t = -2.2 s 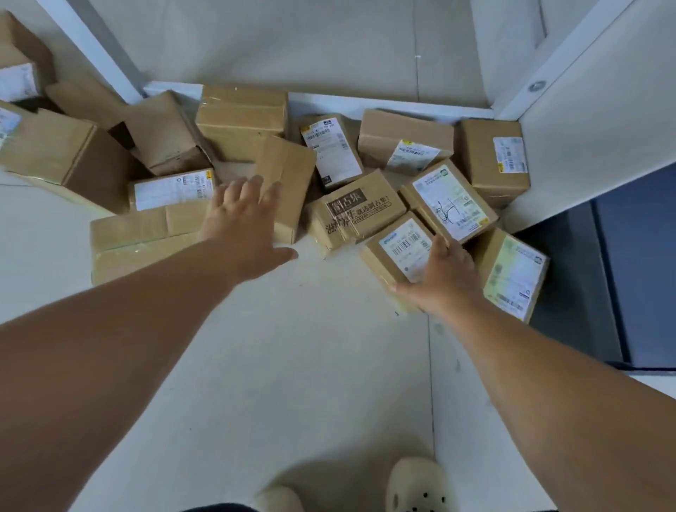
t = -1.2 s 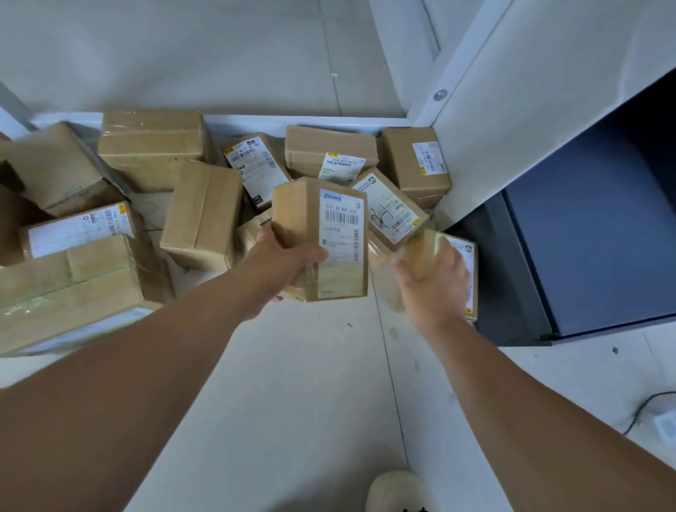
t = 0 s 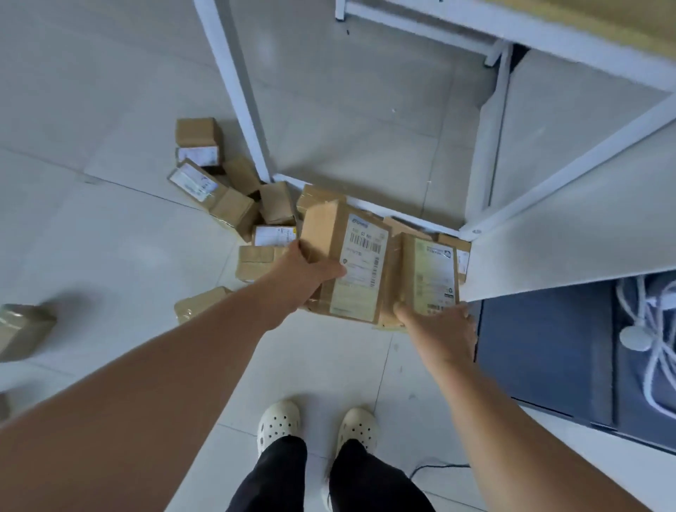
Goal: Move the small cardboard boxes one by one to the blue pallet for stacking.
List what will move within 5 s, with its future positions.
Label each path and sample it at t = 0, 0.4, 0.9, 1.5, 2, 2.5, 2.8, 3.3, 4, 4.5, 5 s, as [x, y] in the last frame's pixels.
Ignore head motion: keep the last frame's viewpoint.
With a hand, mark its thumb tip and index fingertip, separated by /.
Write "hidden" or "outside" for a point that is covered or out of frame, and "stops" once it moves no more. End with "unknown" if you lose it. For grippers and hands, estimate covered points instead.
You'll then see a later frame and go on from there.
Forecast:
small cardboard box with blue-logo label: [346, 262] outside hidden hidden hidden hidden hidden outside outside hidden hidden
small cardboard box with yellow-green taped label: [425, 280] [202, 132] hidden hidden hidden hidden outside outside outside outside outside
left hand: [341, 269]/[321, 260] outside unknown
right hand: [397, 301]/[454, 305] [136, 273]/[307, 199] unknown

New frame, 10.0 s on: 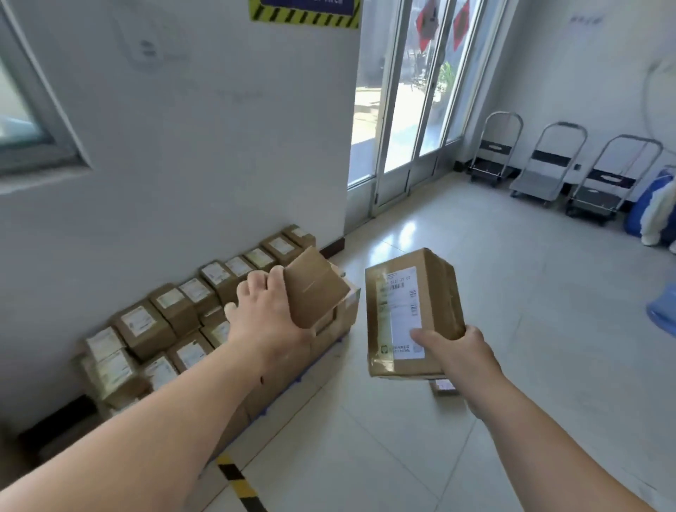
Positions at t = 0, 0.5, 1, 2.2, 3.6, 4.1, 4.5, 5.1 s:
small taped cardboard box with white label: [312, 287] [185, 292] [208, 276] [297, 262] [299, 284] stops
wider cardboard box with yellow-taped label: [414, 314] [297, 284] [298, 257] [329, 254] [323, 261] stops
left hand: [317, 325]/[282, 267] [148, 336]/[148, 270] [199, 282]/[188, 239] [306, 253]/[284, 246] [314, 263]/[290, 274] [307, 273]/[298, 271] [301, 277]/[293, 270] [307, 256]/[292, 252]
right hand: [414, 333]/[446, 332] [284, 292]/[321, 294] [289, 253]/[315, 260] [331, 245]/[335, 252] [318, 258]/[313, 258] [314, 260]/[313, 253] [318, 264]/[319, 256] [321, 254]/[321, 250]

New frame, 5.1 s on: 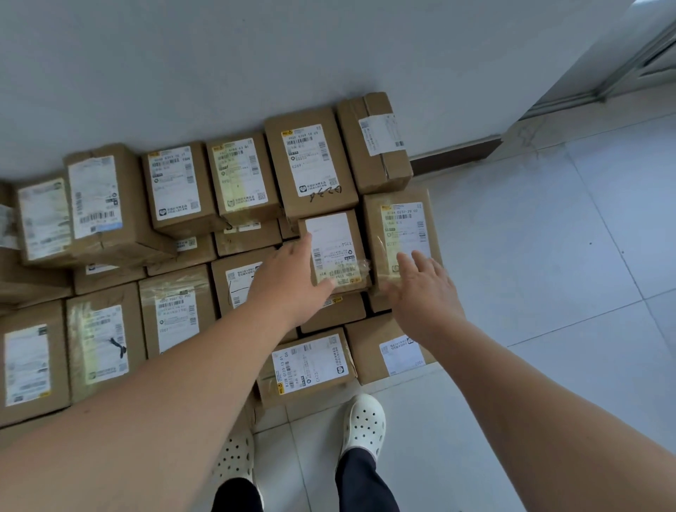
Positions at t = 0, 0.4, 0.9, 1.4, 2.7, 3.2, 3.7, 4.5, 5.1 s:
left hand: [335, 277]/[307, 228] [340, 287]/[328, 189] unknown
right hand: [387, 275]/[401, 248] [465, 308]/[470, 264] unknown

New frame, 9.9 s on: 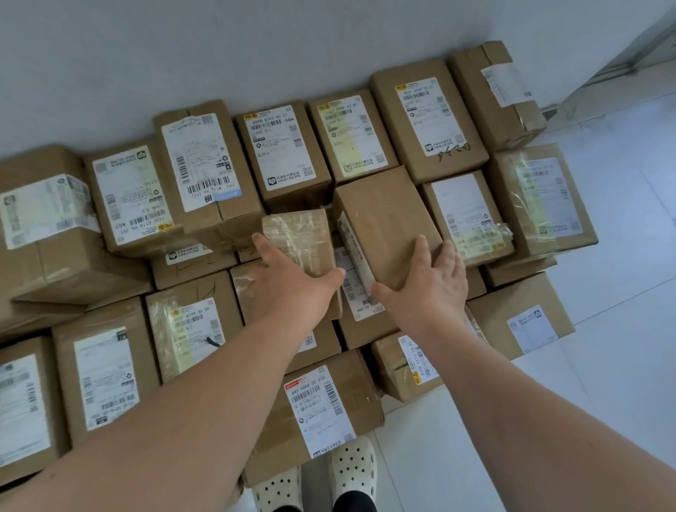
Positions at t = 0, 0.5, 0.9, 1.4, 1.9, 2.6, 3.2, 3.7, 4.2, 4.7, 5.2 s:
long cardboard box with blue-striped label: [389, 228] [380, 229] [394, 234] [408, 221] [409, 226] [409, 226] hidden hidden hidden hidden hidden
small cardboard box with glossy taped sides: [301, 259] [302, 253] [323, 255] [343, 239] [342, 247] [342, 247] hidden hidden hidden hidden hidden
left hand: [342, 269]/[251, 231] [343, 259]/[251, 237] [328, 261]/[272, 242] [349, 255]/[310, 231] [343, 283]/[279, 213] unknown
right hand: [370, 278]/[429, 230] [387, 264]/[427, 231] [393, 272]/[442, 235] [390, 275]/[445, 226] [411, 274]/[439, 238] unknown

